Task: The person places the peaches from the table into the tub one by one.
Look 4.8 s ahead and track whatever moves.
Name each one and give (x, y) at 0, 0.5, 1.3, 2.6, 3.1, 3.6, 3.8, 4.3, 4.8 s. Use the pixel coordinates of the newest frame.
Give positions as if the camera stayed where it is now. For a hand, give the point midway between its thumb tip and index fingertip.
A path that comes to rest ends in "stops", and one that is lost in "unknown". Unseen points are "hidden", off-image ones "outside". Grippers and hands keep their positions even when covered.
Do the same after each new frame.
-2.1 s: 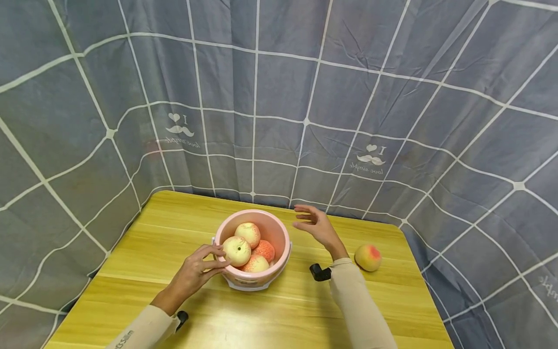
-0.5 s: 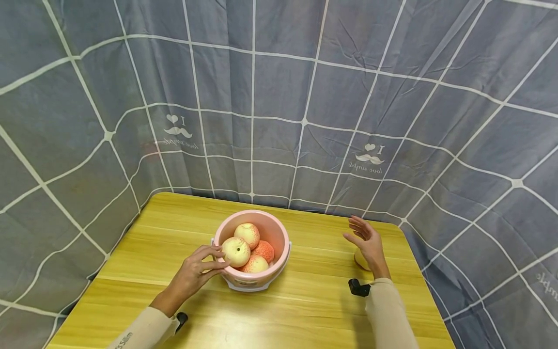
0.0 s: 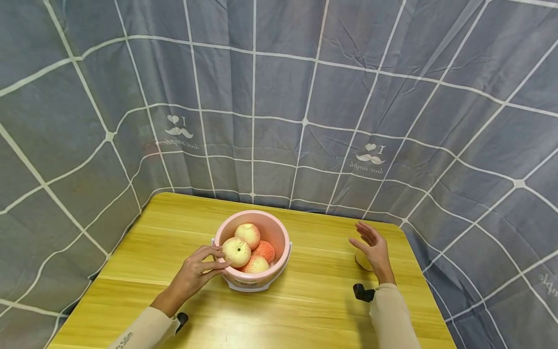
right hand: (352, 230) (356, 237) (364, 241) (372, 254) stops

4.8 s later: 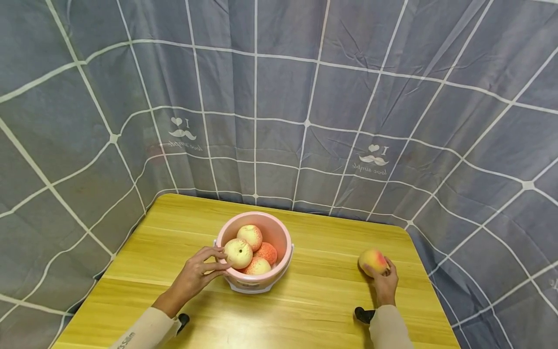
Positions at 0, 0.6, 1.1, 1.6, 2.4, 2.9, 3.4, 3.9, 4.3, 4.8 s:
yellow peach with red blush: (372, 263) (367, 265) (358, 263) (349, 261) (337, 252) (330, 247) (324, 241) (319, 237) (313, 232) (302, 229)
right hand: (374, 260) (368, 263) (359, 261) (349, 258) (337, 249) (329, 246) (324, 239) (319, 236) (312, 232) (301, 227)

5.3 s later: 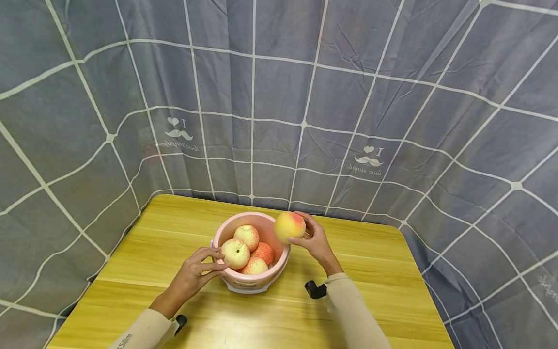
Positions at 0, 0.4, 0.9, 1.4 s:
yellow peach with red blush: (290, 228) (281, 228) (274, 230) (270, 231)
right hand: (289, 225) (280, 226) (272, 228) (269, 228)

